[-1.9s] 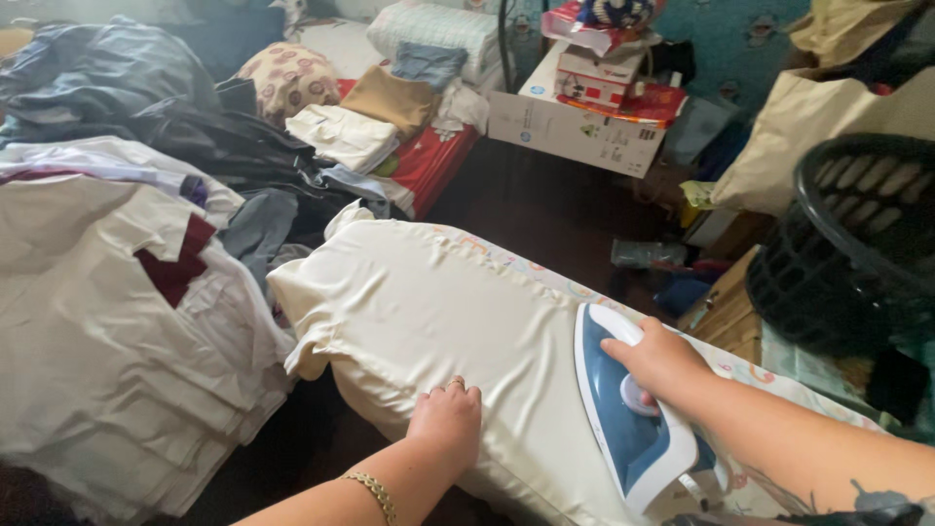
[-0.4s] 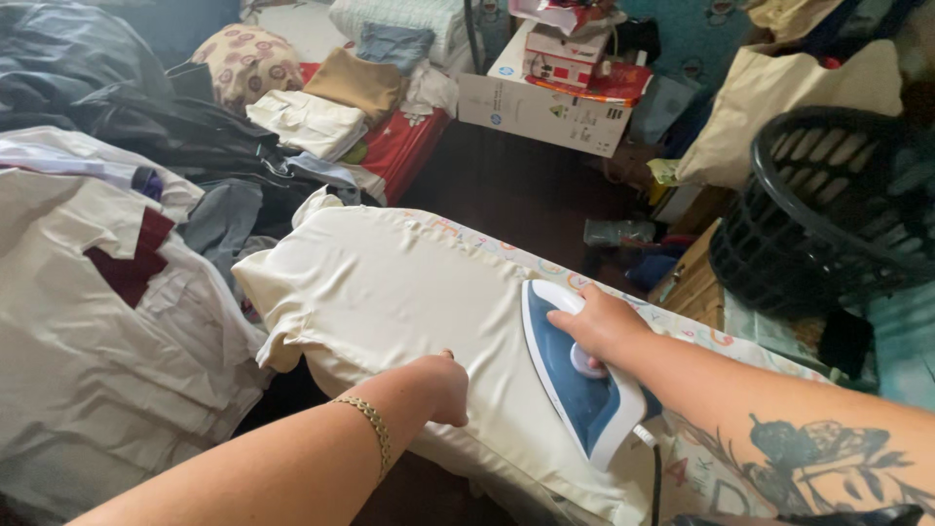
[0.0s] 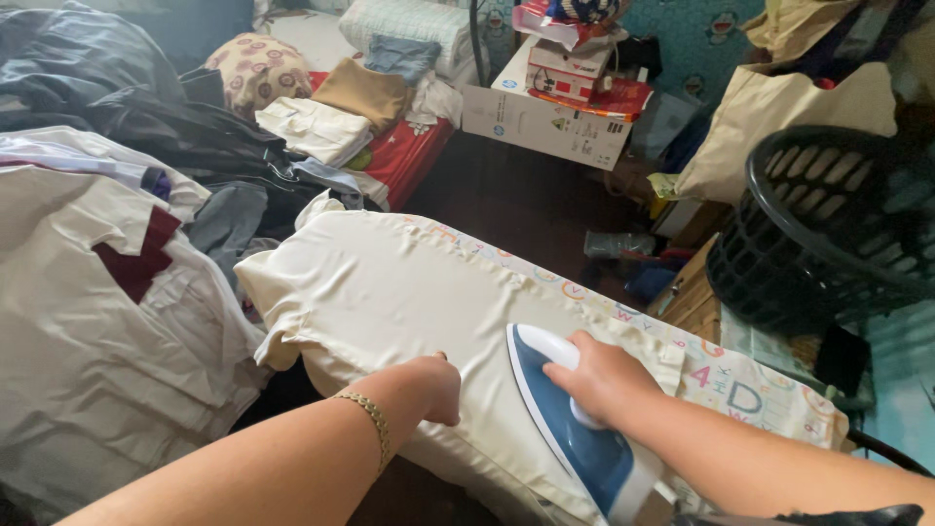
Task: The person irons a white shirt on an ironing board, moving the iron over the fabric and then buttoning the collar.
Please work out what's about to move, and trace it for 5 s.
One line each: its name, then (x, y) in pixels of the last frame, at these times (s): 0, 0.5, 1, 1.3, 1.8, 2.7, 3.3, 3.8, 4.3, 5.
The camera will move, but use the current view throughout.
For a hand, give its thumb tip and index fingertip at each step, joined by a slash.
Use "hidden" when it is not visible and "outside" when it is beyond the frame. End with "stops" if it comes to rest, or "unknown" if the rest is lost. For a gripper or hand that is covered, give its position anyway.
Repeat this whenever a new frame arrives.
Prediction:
blue and white clothes iron: (584, 421) (650, 454) (647, 409) (657, 409) (651, 403) (675, 394) (694, 385) (698, 393) (696, 419) (657, 430)
left hand: (448, 419)/(437, 394) (442, 424)/(431, 386) (437, 421)/(424, 393) (438, 411)/(421, 392) (442, 421)/(429, 395) (449, 429)/(433, 408) (442, 418)/(432, 401) (433, 414)/(427, 397) (428, 410)/(429, 395) (425, 413)/(432, 397)
right hand: (546, 369)/(565, 344) (629, 425)/(645, 394) (613, 351)/(645, 342) (624, 349)/(654, 350) (621, 348)/(645, 337) (646, 335)/(680, 333) (666, 330)/(697, 336) (669, 333)/(697, 346) (654, 367)/(668, 348) (625, 393)/(637, 368)

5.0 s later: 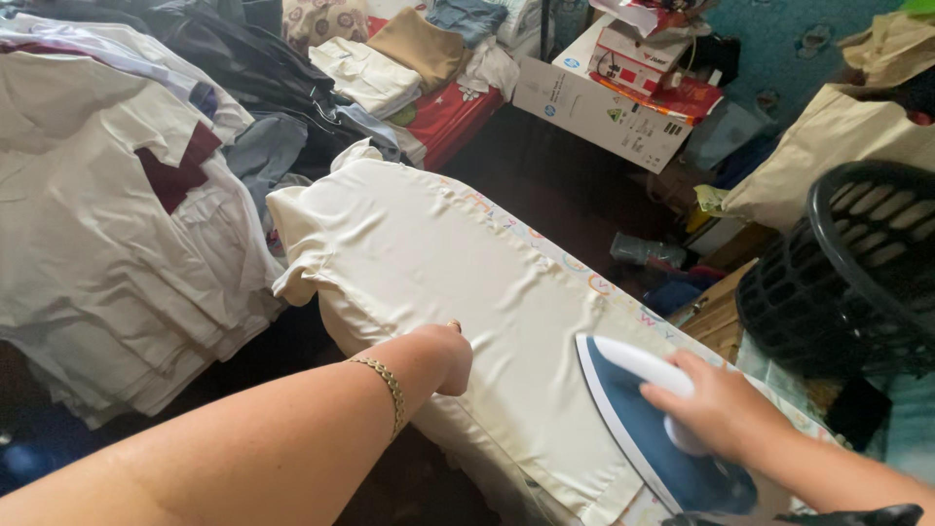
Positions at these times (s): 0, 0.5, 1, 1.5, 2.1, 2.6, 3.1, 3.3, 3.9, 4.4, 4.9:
blue and white clothes iron: (672, 431) (626, 417) (603, 394) (557, 386) (734, 445) (614, 426) (588, 392) (625, 411) (624, 363) (618, 365) (716, 433)
left hand: (440, 374)/(448, 361) (418, 395)/(431, 370) (425, 389)/(430, 375) (429, 386)/(428, 379) (435, 379)/(429, 371) (426, 382)/(425, 376) (432, 381)/(429, 376) (434, 384)/(430, 379) (433, 389)/(436, 385) (435, 388)/(432, 383) (427, 380)/(425, 376)
right hand: (646, 389)/(661, 368) (612, 400)/(618, 375) (576, 355)/(590, 330) (531, 345)/(548, 318) (700, 400)/(706, 370) (583, 387)/(590, 357) (566, 356)/(583, 335) (599, 368)/(613, 343) (597, 318)/(611, 291) (596, 312)/(617, 299) (694, 385)/(707, 360)

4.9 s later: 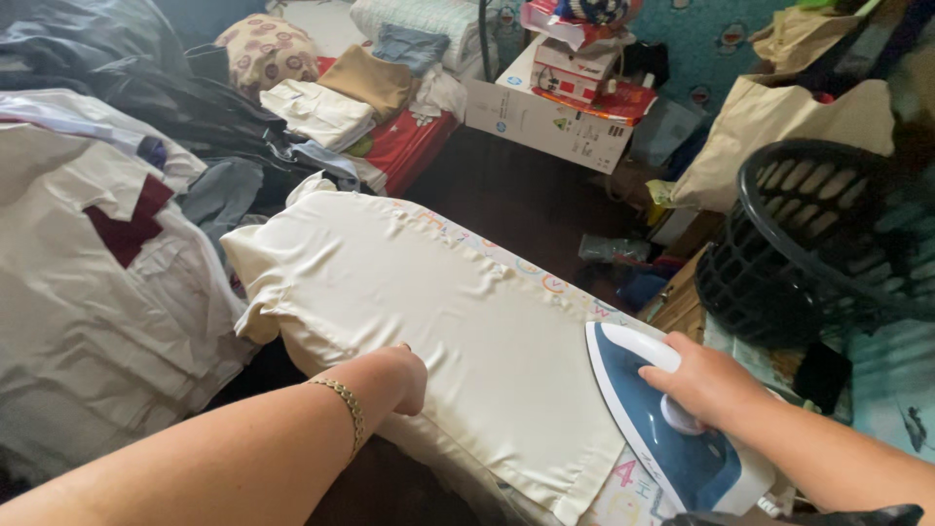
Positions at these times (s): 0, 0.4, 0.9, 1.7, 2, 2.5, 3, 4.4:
blue and white clothes iron: (672, 421) (586, 398) (537, 388) (475, 322) (464, 293) (463, 290) (437, 275) (384, 238)
left hand: (396, 398)/(395, 395) (387, 394)/(389, 388) (389, 343)/(380, 341) (318, 264)/(306, 232) (347, 248)/(343, 220) (389, 213)/(398, 203) (393, 206)/(391, 205) (323, 245)/(316, 223)
right hand: (647, 376)/(660, 352) (554, 378)/(555, 348) (513, 376)/(522, 348) (452, 290)/(480, 275) (446, 263)/(468, 251) (444, 270)/(466, 260) (421, 247)/(445, 237) (355, 209)/(379, 197)

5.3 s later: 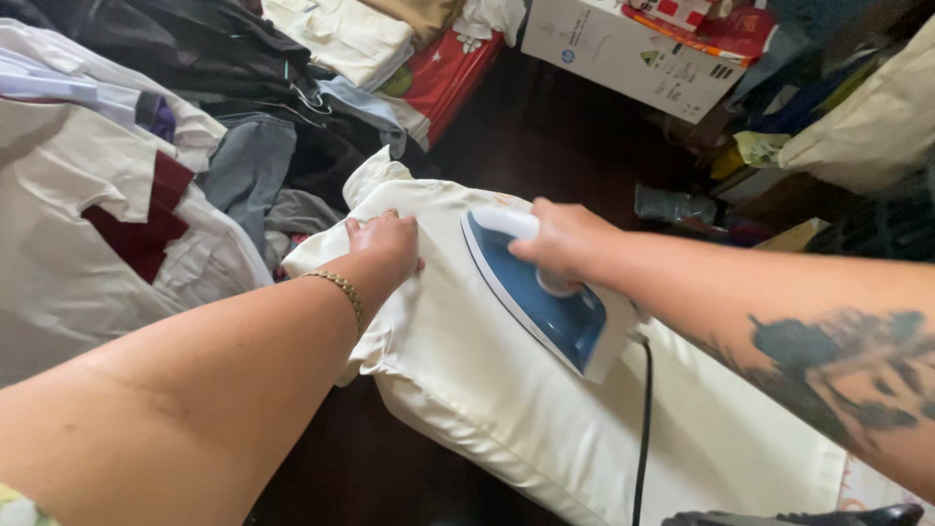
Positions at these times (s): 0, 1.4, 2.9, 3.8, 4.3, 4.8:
blue and white clothes iron: (546, 289) (581, 308) (462, 319) (470, 360) (421, 301) (586, 425)
cream-white collared shirt: (533, 373) (533, 373) (441, 376) (479, 256) (507, 261) (497, 347)
left hand: (418, 266)/(410, 234) (430, 253)/(424, 234) (334, 261)/(328, 268) (333, 261)/(335, 265) (326, 258)/(328, 262) (325, 251)/(308, 239)
right hand: (511, 251)/(531, 228) (550, 264)/(575, 242) (433, 285)/(461, 250) (458, 326)/(487, 300) (398, 259)/(433, 246) (576, 360)/(611, 348)

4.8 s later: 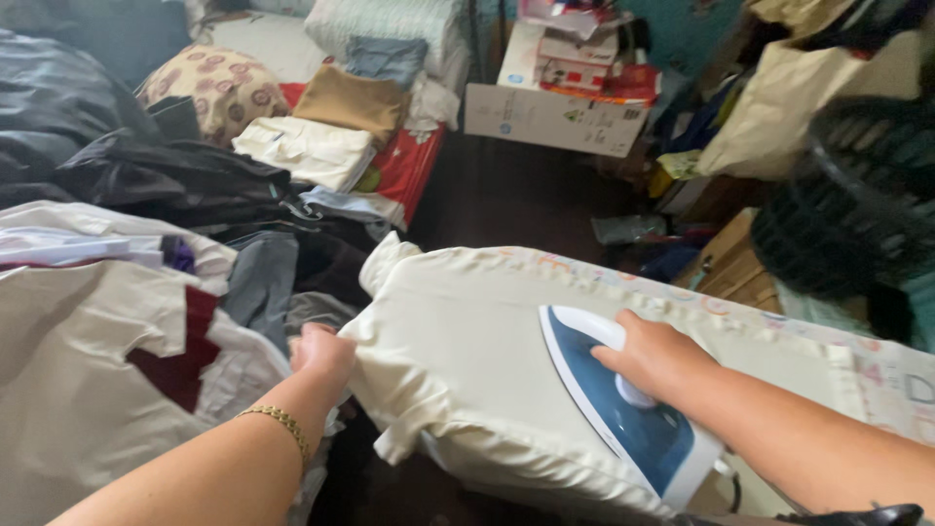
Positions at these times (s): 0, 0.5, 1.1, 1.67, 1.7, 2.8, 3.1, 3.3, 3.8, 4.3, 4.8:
blue and white clothes iron: (625, 402) (881, 479) outside outside outside outside stops
cream-white collared shirt: (526, 373) (635, 393) (635, 393) (635, 393) (635, 393) (635, 393) (635, 393) (635, 393) (554, 381) (450, 349) (685, 478)
left hand: (348, 342)/(329, 337) (557, 362)/(548, 332) (799, 449)/(793, 415) (787, 424)/(778, 393) (788, 423)/(779, 392) outside (722, 391)/(714, 350) (540, 366)/(520, 331) (376, 329)/(372, 346) (327, 125)/(347, 131) outside
right hand: (596, 354)/(619, 337) (873, 446)/(890, 435) outside outside outside outside (824, 363)/(824, 317) (648, 355)/(638, 314) (514, 342)/(505, 298) (443, 363)/(438, 334) (706, 360)/(688, 334)

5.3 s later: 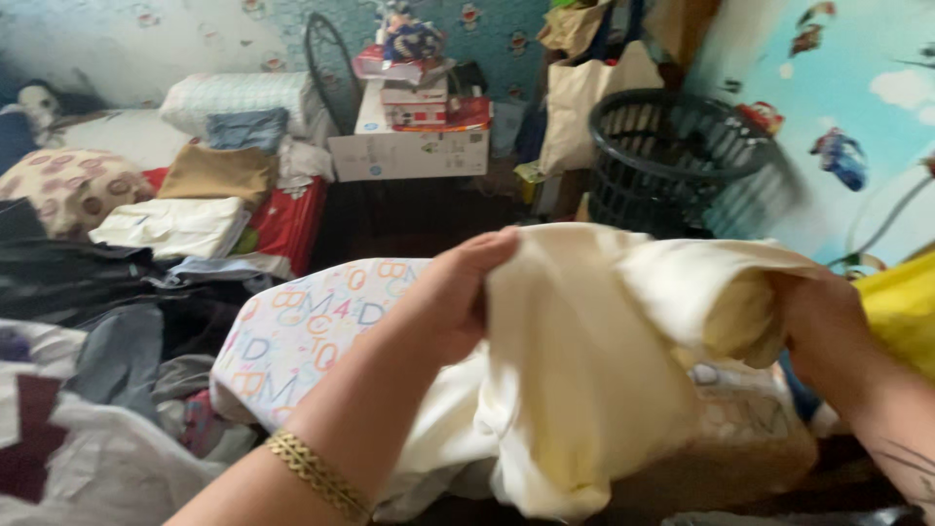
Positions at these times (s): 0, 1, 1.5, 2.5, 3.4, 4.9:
cream-white collared shirt: (599, 365) (486, 344) (480, 369) (449, 359) (460, 352) (430, 337)
left hand: (511, 233)/(540, 241) (276, 220)/(286, 222) (388, 349)/(372, 327) (404, 338)/(400, 331) (440, 274)/(434, 269) (477, 275)/(469, 284)
right hand: (748, 260)/(730, 249) (604, 203)/(592, 229) (543, 361)/(574, 345) (508, 306)/(509, 306) (505, 256)/(503, 264) (475, 294)/(474, 288)

